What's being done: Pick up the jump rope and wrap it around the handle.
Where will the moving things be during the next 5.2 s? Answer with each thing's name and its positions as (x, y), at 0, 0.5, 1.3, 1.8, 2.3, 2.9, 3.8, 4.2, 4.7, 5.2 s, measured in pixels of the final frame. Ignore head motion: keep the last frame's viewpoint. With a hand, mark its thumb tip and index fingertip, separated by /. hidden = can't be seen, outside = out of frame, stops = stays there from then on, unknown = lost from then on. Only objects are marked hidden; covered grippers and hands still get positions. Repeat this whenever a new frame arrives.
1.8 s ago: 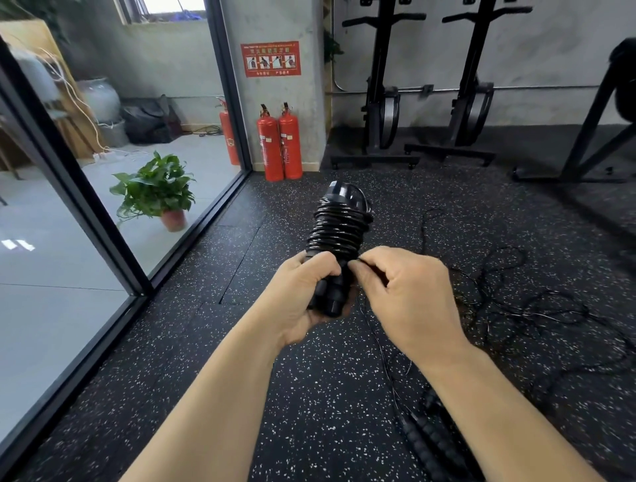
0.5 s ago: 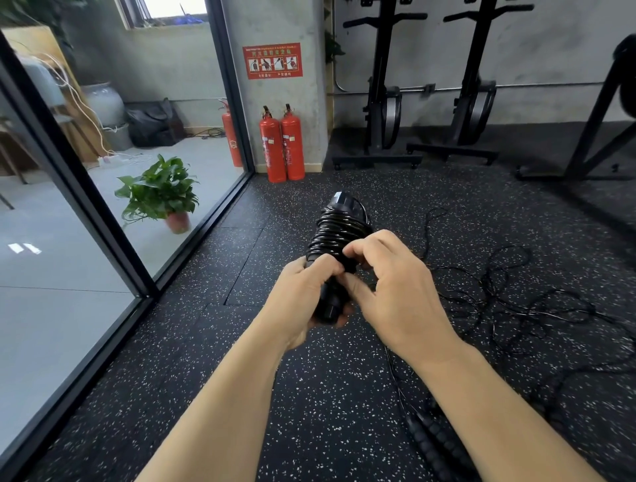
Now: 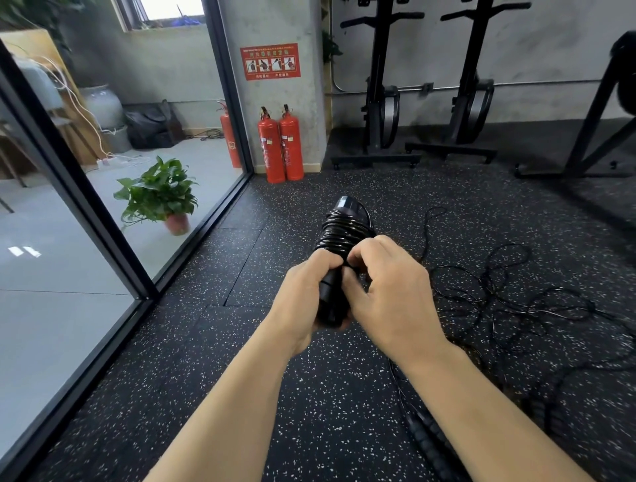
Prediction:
black jump rope with foam handles: (339, 258) (327, 264) (352, 261) (348, 258) (343, 265) (352, 273) (353, 280) (351, 280) (366, 268) (378, 269)
left hand: (342, 259)/(357, 275) (330, 265)/(345, 281) (351, 265)/(366, 280) (360, 261)/(361, 267) (349, 269)/(359, 278) (355, 282)/(361, 292) (352, 301)/(351, 295) (355, 299)/(353, 292) (366, 286)/(367, 286) (382, 271)/(397, 286)
right hand: (348, 267)/(355, 267) (330, 274)/(325, 260) (355, 277)/(358, 263) (355, 272)/(371, 273) (349, 278)/(351, 269) (359, 280)/(355, 280) (355, 288)/(354, 292) (359, 287)/(357, 290) (388, 263)/(385, 269) (401, 259)/(397, 268)

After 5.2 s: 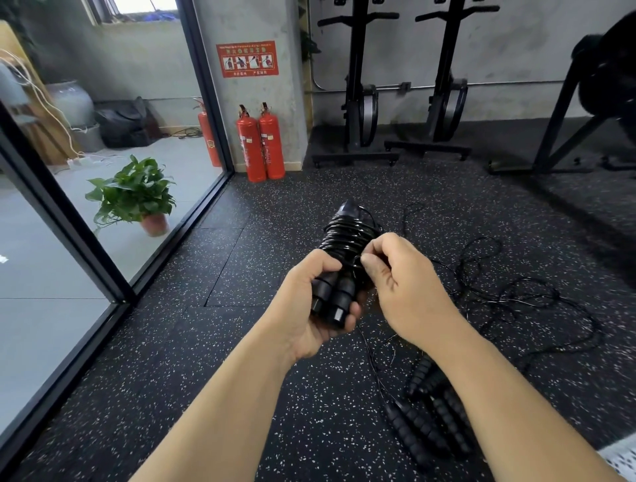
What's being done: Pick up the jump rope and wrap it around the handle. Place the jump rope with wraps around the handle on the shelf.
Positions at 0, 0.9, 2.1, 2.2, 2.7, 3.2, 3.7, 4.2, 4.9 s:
black jump rope with foam handles: (344, 262) (345, 261) (452, 276) (462, 281) outside outside outside outside outside
left hand: (346, 264)/(362, 278) (348, 237)/(368, 272) (458, 297)/(428, 262) (461, 302)/(436, 267) outside/(627, 346) outside outside outside outside
right hand: (364, 251)/(362, 260) (394, 238)/(382, 241) (446, 263)/(443, 271) (455, 268)/(454, 278) outside/(633, 361) outside outside outside outside

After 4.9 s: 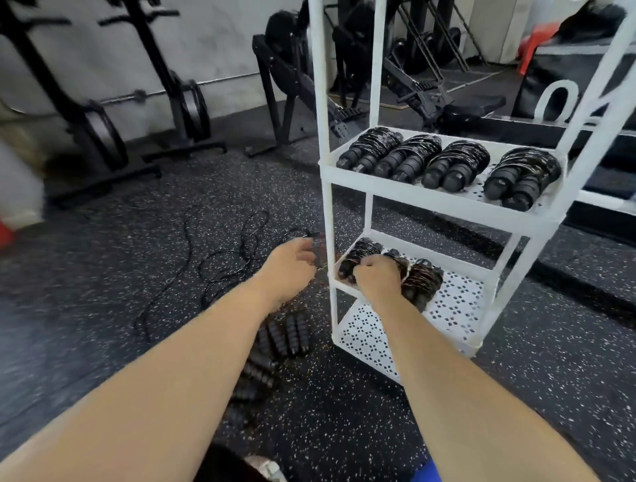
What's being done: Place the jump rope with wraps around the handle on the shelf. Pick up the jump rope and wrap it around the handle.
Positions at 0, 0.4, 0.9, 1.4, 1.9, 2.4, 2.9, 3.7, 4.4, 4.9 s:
black jump rope with foam handles: (241, 403) (241, 403) (241, 403) (230, 408) (227, 422) (183, 438) (184, 442) (95, 453) outside outside
left hand: (309, 270)/(310, 241) (129, 303)/(129, 261) (167, 342)/(166, 326) (215, 373)/(183, 400) (222, 391)/(183, 389) (200, 408)/(147, 401) (194, 423)/(154, 405) (105, 445)/(79, 447) outside outside
right hand: (360, 273)/(353, 272) (220, 293)/(213, 299) (203, 320)/(196, 325) (219, 336)/(207, 340) (213, 341)/(201, 342) (207, 348)/(197, 352) (200, 355)/(189, 358) (167, 347)/(158, 356) outside (46, 343)/(58, 348)

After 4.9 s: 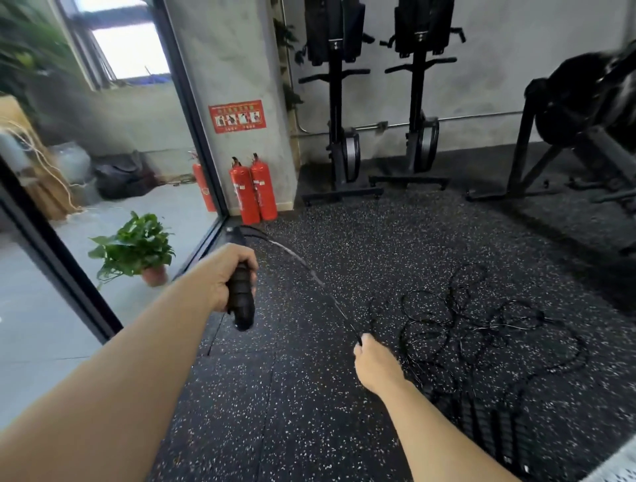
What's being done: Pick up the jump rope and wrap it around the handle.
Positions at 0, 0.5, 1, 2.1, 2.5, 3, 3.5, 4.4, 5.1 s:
black jump rope with foam handles: (240, 280) (246, 326) (158, 368) (258, 348) (275, 362) (285, 383) (288, 388) (300, 386) (356, 379)
left hand: (261, 275)/(257, 268) (269, 323)/(263, 312) (192, 352)/(171, 337) (268, 351)/(264, 334) (287, 362)/(281, 340) (315, 383)/(300, 345) (330, 392)/(321, 353) (340, 387)/(327, 349) (395, 385)/(383, 345)
right hand: (358, 343)/(359, 349) (345, 305)/(341, 322) (342, 262)/(338, 265) (340, 292)/(325, 294) (321, 316)/(334, 340) (356, 288)/(378, 325) (370, 297)/(405, 323) (375, 268)/(404, 302) (356, 315)/(356, 330)

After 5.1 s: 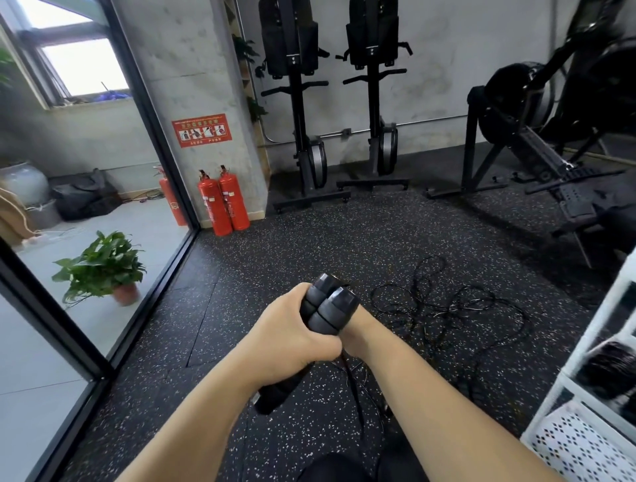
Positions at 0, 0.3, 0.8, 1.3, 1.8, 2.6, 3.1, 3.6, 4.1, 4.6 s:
black jump rope with foam handles: (302, 343) (297, 338) (246, 304) (251, 313) (287, 312) (292, 314) (307, 326) (297, 329) (284, 329) (290, 327)
left hand: (334, 346)/(326, 318) (330, 347)/(321, 315) (274, 308)/(257, 291) (271, 312)/(266, 290) (303, 340)/(301, 302) (318, 313)/(303, 309) (334, 329)/(315, 313) (321, 330)/(307, 318) (304, 327)/(295, 321) (308, 328)/(291, 326)
right hand: (311, 302)/(310, 312) (308, 310)/(307, 313) (317, 278)/(337, 306) (264, 236)/(307, 250) (282, 258)/(305, 282) (304, 284)/(303, 302) (314, 305)/(320, 321) (307, 302)/(311, 316) (305, 305)/(321, 327) (308, 310)/(333, 324)

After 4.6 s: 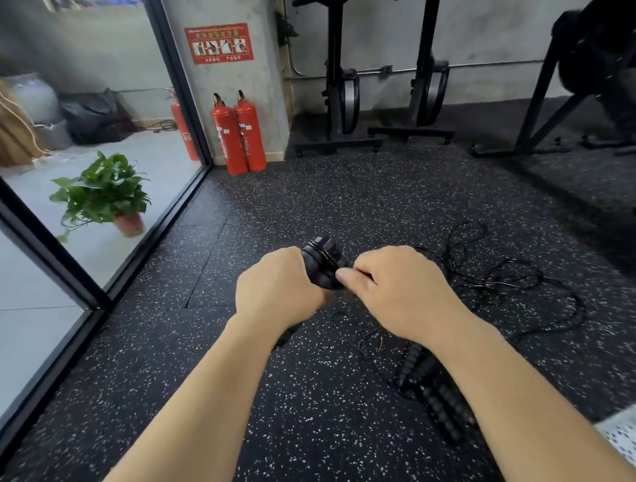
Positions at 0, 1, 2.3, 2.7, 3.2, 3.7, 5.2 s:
black jump rope with foam handles: (305, 283) (431, 345) (405, 315) (418, 295) (427, 296) (376, 290) (404, 289)
left hand: (330, 287)/(306, 283) (423, 373)/(423, 340) (452, 325)/(415, 303) (449, 314)/(404, 282) (445, 308)/(422, 276) (381, 305)/(364, 277) (416, 331)/(408, 276)
right hand: (336, 263)/(375, 289) (413, 274)/(464, 307) (431, 279)/(433, 311) (451, 265)/(462, 309) (463, 268)/(486, 321) (436, 285)/(465, 320) (411, 304)/(416, 308)

